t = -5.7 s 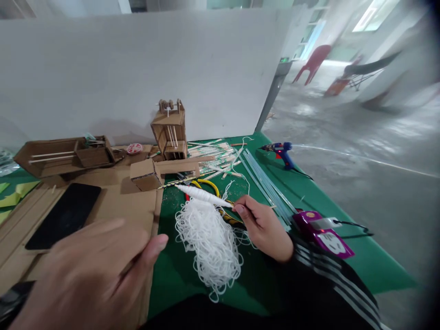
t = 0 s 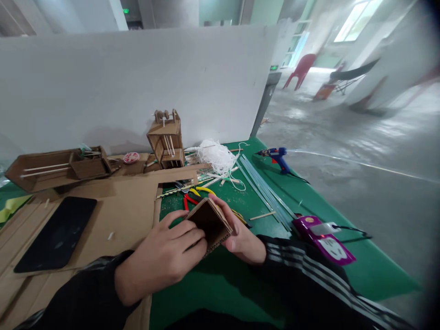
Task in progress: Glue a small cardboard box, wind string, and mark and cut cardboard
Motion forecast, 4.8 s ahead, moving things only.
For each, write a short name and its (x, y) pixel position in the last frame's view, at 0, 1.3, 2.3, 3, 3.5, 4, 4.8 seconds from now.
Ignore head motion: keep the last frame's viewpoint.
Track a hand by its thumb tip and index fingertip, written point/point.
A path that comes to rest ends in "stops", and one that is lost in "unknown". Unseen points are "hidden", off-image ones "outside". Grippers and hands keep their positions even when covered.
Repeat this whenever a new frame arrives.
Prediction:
left hand: (201, 248)/(206, 247) (200, 239)/(195, 198) (203, 245)/(191, 201) (203, 247)/(192, 203) (200, 245)/(184, 201) (203, 250)/(190, 202) (206, 251)/(196, 207)
right hand: (225, 244)/(209, 196) (211, 254)/(207, 200) (210, 259)/(205, 203) (210, 259)/(205, 203) (216, 244)/(213, 196) (222, 216)/(209, 200) (216, 239)/(210, 199)

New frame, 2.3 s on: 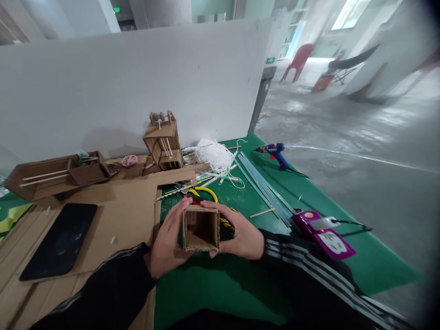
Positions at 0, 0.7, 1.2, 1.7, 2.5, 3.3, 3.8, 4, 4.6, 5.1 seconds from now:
small cardboard box: (201, 228) (200, 229) (206, 221) (208, 228) (205, 227) (234, 183) (239, 180) (237, 190) stops
small white tube piece: (113, 240) (113, 240) (113, 240) (113, 240) (113, 240) (113, 240) (111, 241) (110, 242) (121, 236) (174, 243)
left hand: (202, 245)/(189, 203) (203, 247)/(189, 205) (200, 245)/(182, 203) (203, 250)/(188, 203) (206, 251)/(194, 208) (208, 252)/(207, 221) (110, 243)/(110, 232) (111, 244)/(115, 237) (123, 237)/(123, 230) (169, 245)/(176, 244)
right hand: (209, 260)/(203, 204) (209, 259)/(203, 204) (214, 245)/(210, 196) (220, 216)/(207, 201) (214, 240)/(208, 200) (229, 196)/(245, 175) (235, 187)/(252, 170) (237, 203)/(250, 181) (226, 259)/(225, 264) (197, 240)/(202, 245)

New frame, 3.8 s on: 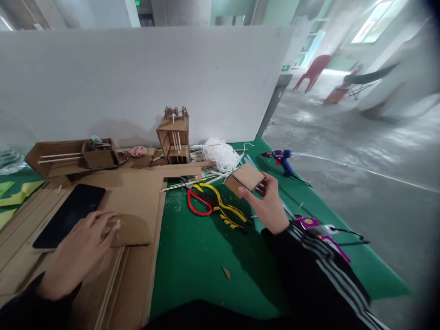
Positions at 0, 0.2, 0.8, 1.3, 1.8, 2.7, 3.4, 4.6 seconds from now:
small cardboard box: (244, 181) (242, 189) stops
small white tube piece: (118, 223) (117, 224) (128, 219) (179, 230) (189, 224) hidden hidden hidden
left hand: (117, 225)/(117, 215) (118, 226)/(121, 221) (130, 220)/(130, 215) (175, 231)/(181, 231) (186, 231)/(195, 213) (96, 138)/(90, 141) (117, 136)/(115, 141) (174, 159)/(164, 152)
right hand: (240, 186)/(258, 172) (241, 201)/(256, 182) (225, 252)/(224, 257) (202, 229)/(206, 235) (193, 221)/(193, 229) (197, 227)/(188, 221) (199, 225)/(190, 226) (241, 193)/(253, 179)

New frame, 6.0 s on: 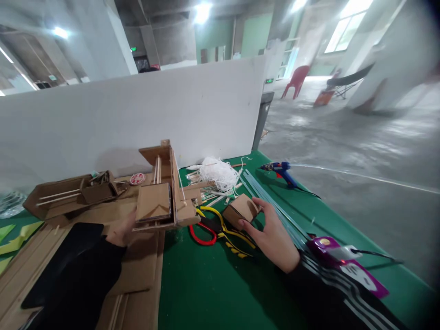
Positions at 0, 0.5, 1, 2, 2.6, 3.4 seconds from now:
small cardboard box: (241, 212) (239, 211) (239, 212) (250, 203) (247, 204) (247, 206)
cardboard tower model with sticks: hidden (169, 194) (139, 147) (175, 160) stops
right hand: (242, 218)/(252, 200) (240, 219)/(249, 200) (242, 219)/(249, 200) (250, 211)/(259, 195) (247, 213)/(256, 195) (206, 212)/(205, 209)

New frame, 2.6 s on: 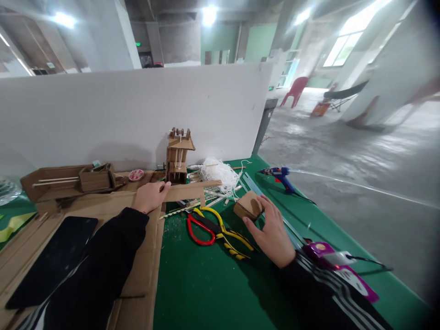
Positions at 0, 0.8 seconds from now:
large notched cardboard sheet: (141, 246) (135, 258)
left hand: (166, 192)/(163, 187) (178, 190)/(173, 199)
right hand: (248, 215)/(257, 197) (209, 212)/(206, 209)

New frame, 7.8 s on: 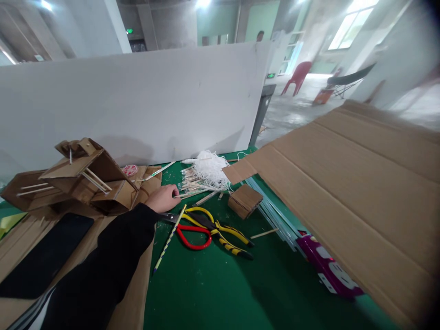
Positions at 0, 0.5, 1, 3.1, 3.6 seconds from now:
chopsticks in white-green wrapper: (194, 192) (157, 182) (122, 156) (170, 182) hidden
bare wooden stick: hidden (173, 204) hidden (173, 196) (110, 190)
left hand: (180, 197)/(178, 191) (127, 179)/(125, 181) (75, 165)/(78, 171) (164, 201)/(164, 205) (93, 206)/(89, 202)

